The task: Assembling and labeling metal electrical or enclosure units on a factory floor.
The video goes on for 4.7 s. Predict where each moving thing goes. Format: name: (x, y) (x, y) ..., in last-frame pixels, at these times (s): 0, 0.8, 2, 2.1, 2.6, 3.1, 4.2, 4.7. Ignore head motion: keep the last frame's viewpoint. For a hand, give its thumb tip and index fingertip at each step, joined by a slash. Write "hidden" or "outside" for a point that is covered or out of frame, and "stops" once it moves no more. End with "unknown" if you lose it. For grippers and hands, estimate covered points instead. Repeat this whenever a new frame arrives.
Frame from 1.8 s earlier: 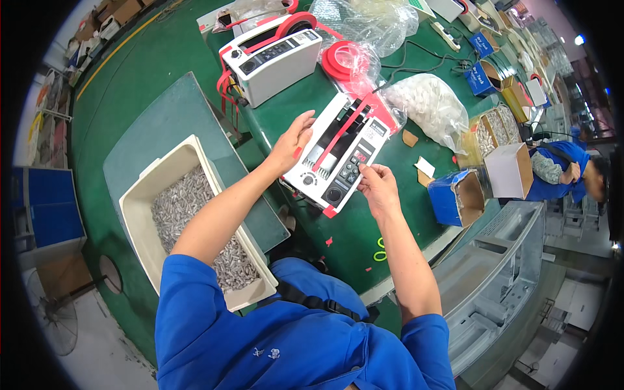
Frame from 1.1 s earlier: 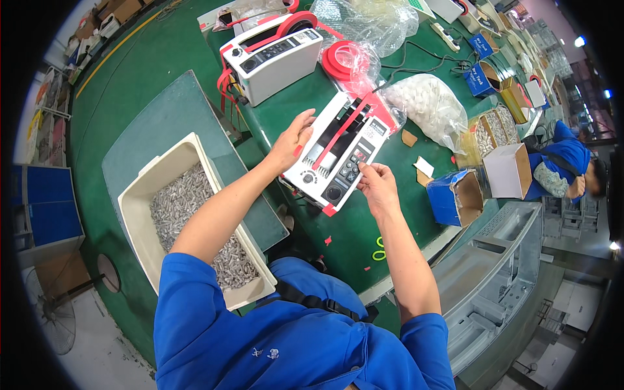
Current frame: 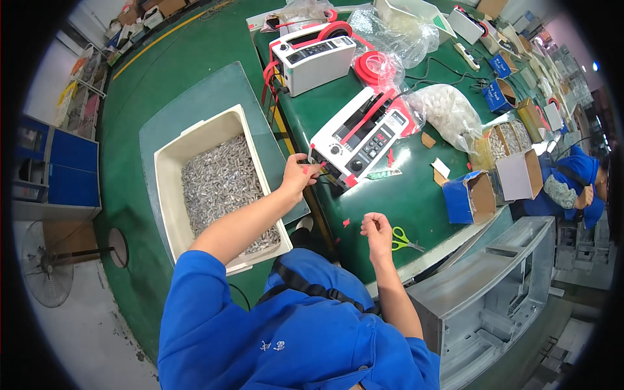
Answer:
short strip of red tape: (323, 165) (326, 173) (330, 183) (343, 198) (377, 264) (373, 314) outside (371, 382)
left hand: (321, 165)/(306, 156) (312, 178)/(307, 164) (319, 189)/(314, 174) (330, 203)/(330, 189) (367, 263)/(370, 256) (367, 312)/(371, 306) outside (368, 382)/(372, 379)
right hand: (367, 218)/(366, 216) (366, 230)/(365, 228) (369, 241)/(368, 239) (369, 242)/(368, 241) (383, 277)/(382, 270) (376, 320)/(378, 314) outside (373, 385)/(375, 385)

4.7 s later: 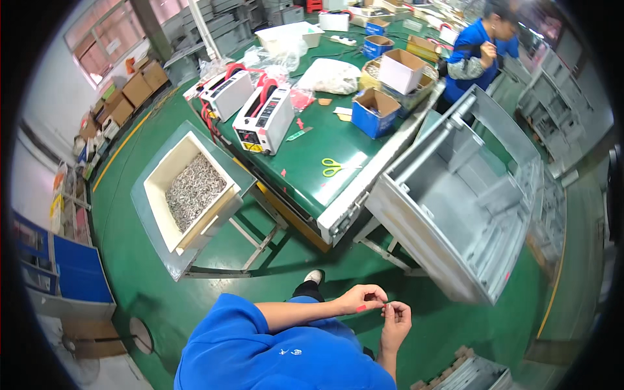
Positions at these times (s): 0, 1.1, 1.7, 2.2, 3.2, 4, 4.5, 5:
short strip of red tape: (385, 304) (532, 299) (561, 216) (550, 166) (501, 76) (483, 64) (473, 52) (474, 57)
left hand: (381, 305)/(384, 301) (531, 300)/(533, 296) (560, 216)/(559, 213) (550, 166)/(548, 165) (501, 77)/(499, 75) (485, 66)/(483, 65) (476, 54)/(474, 53) (477, 60)/(476, 59)
right hand: (389, 306)/(392, 305) (536, 301)/(536, 299) (553, 236)/(552, 236) (548, 160)/(547, 160) (482, 60)/(481, 60) (475, 69)/(468, 65) (482, 75)/(483, 74) (483, 78)/(484, 79)

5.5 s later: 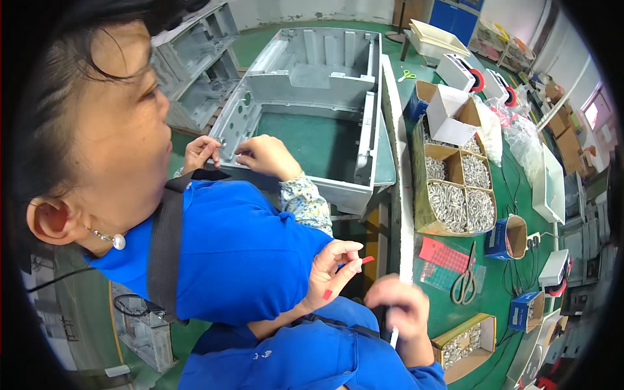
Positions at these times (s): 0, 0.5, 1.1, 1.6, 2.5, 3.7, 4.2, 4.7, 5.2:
short strip of red tape: (367, 260) (337, 206) (368, 161) (381, 148) (375, 153) (370, 160) stops
left hand: (357, 265)/(359, 247) (329, 213)/(326, 195) (360, 167)/(357, 154) (363, 143)/(362, 133) (371, 151)/(375, 141) (368, 156)/(369, 152) stops
right hand: (382, 316)/(370, 298) (382, 378)/(335, 362) (376, 160)/(377, 158) (388, 145)/(386, 146) (382, 150)/(380, 152) (381, 172)/(381, 166) stops

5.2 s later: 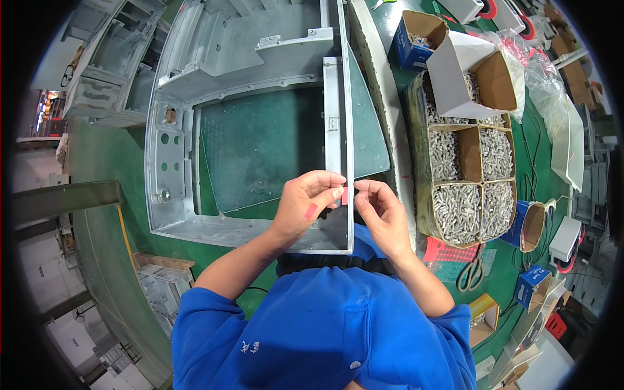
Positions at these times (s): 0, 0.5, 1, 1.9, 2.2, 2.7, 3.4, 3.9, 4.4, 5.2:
right hand: (359, 200)/(359, 187) (356, 202)/(358, 187) (351, 202)/(357, 185) (349, 203)/(358, 184) (349, 202)/(358, 184) (349, 202)/(358, 183) (361, 201)/(360, 191) (358, 200)/(359, 191) (360, 201)/(359, 192) (389, 248)/(385, 235)

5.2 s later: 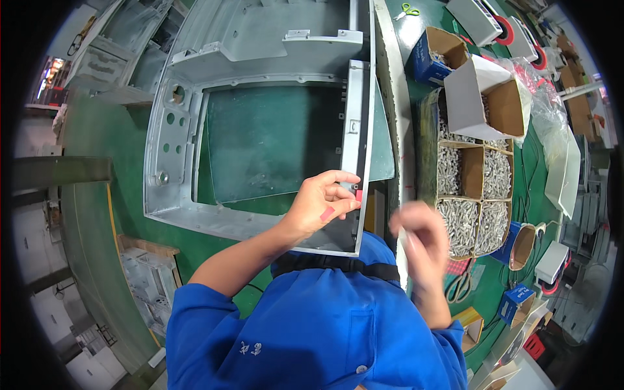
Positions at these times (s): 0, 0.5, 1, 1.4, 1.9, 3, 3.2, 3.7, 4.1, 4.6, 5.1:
left hand: (356, 204)/(356, 183) (356, 201)/(357, 178) (357, 194)/(357, 176) (359, 194)/(357, 175) (358, 193)/(355, 173) (361, 198)/(359, 167) (358, 202)/(357, 170) (362, 202)/(355, 159) (359, 197)/(350, 161) (350, 201)/(336, 161) (353, 186)/(340, 150)
right hand: (403, 254)/(399, 241) outside (380, 212)/(377, 200) (368, 204)/(371, 193) (365, 200)/(371, 193) (375, 202)/(376, 192) (376, 202)/(377, 194) (377, 205)/(378, 196) (379, 209)/(379, 202) (375, 211)/(375, 204) (372, 213)/(373, 207)

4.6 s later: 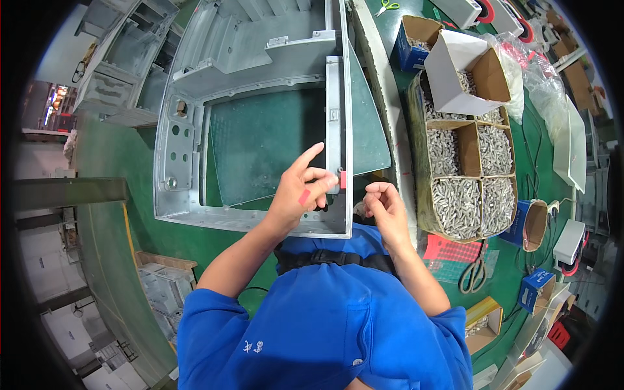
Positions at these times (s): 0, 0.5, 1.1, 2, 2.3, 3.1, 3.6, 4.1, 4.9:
left hand: (337, 184)/(323, 150) (338, 170)/(324, 138) outside/(366, 387) (178, 376)/outside (171, 375)/(200, 388) (271, 220)/(284, 198) (338, 178)/(337, 151) (344, 175)/(348, 148) (325, 165)/(331, 139)
right hand: (368, 196)/(368, 189) (366, 199)/(366, 193) (368, 212)/(364, 205) outside outside (328, 358)/(314, 347) (366, 211)/(363, 204) (361, 183)/(369, 173) (348, 178)/(355, 168)

